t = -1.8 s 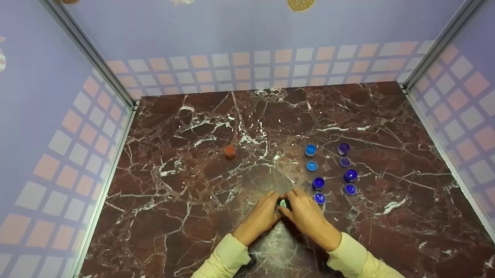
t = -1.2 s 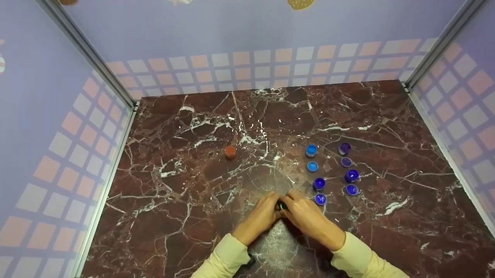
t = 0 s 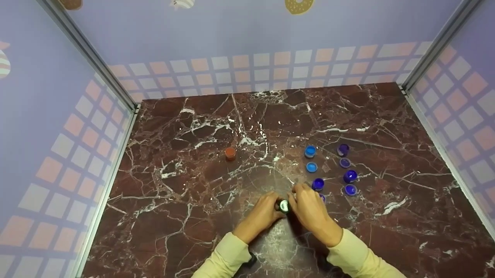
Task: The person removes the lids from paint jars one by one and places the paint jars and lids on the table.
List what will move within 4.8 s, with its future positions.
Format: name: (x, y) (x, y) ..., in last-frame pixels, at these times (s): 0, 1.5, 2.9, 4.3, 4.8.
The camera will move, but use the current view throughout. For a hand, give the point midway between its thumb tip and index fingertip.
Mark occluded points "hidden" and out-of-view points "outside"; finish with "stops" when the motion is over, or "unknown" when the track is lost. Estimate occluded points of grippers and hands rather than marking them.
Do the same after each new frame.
right hand: (289, 191) (279, 207) (279, 200) (280, 202) (289, 187)

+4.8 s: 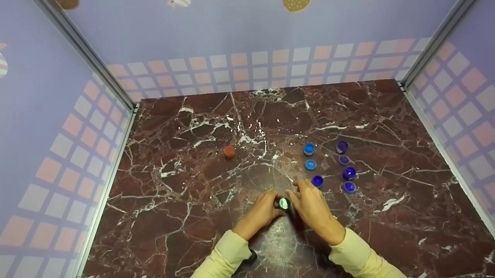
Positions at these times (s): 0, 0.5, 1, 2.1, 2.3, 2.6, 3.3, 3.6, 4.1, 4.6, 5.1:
right hand: (287, 185) (278, 196) (278, 199) (282, 193) (288, 183) (284, 188) (279, 199) (278, 199) (278, 203) (279, 203) (287, 198)

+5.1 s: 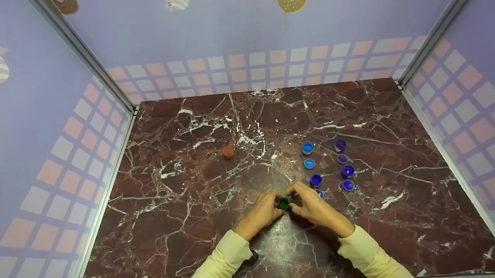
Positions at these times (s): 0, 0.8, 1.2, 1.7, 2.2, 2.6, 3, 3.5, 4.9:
green paint jar: (284, 204) (284, 202) (281, 195) (280, 185) (277, 171) (275, 163) (274, 155) stops
green jar lid: (292, 198) (295, 201) (295, 203) (294, 209) (292, 212) (292, 211) (292, 207) (290, 202) (281, 171)
left hand: (279, 202) (281, 200) (280, 194) (279, 184) (276, 169) (274, 161) (273, 154) stops
right hand: (286, 197) (290, 197) (291, 199) (288, 207) (287, 210) (287, 209) (286, 206) (284, 199) (276, 168)

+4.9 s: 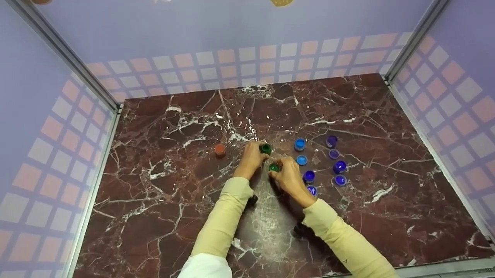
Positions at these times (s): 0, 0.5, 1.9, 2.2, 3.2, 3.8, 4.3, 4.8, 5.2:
orange paint jar: (220, 151) (220, 151) (220, 151) (220, 151) (220, 151) (221, 154) (225, 162) (229, 169) (236, 177)
orange jar lid: (220, 148) (220, 148) (220, 148) (220, 148) (220, 148) (221, 153) (225, 160) (229, 167) (236, 175)
left hand: (265, 149) (264, 148) (244, 144) (230, 139) (221, 147) (222, 152) (225, 160) (230, 167) (237, 176)

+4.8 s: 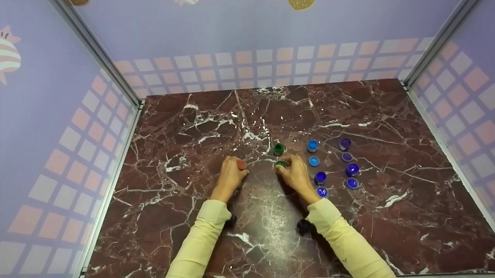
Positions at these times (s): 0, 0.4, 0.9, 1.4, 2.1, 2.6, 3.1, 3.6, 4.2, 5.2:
orange paint jar: (241, 166) (248, 174) (262, 185) (271, 192) (278, 197) stops
orange jar lid: (241, 164) (248, 172) (262, 183) (272, 190) (279, 195) stops
left hand: (242, 164) (249, 173) (260, 185) (269, 191) (273, 196) stops
right hand: (276, 161) (282, 161) (273, 173) (272, 183) (278, 193) (276, 193) (274, 196) (274, 198) (279, 185) (275, 193)

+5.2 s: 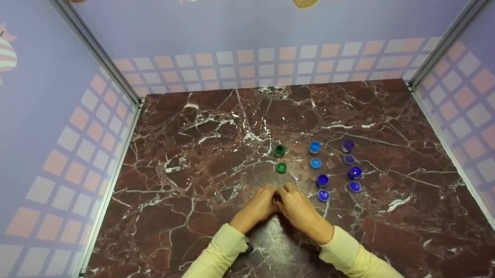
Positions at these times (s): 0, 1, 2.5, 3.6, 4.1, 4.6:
right hand: (276, 196) (275, 201) (278, 195) (275, 199) (285, 184) (277, 193)

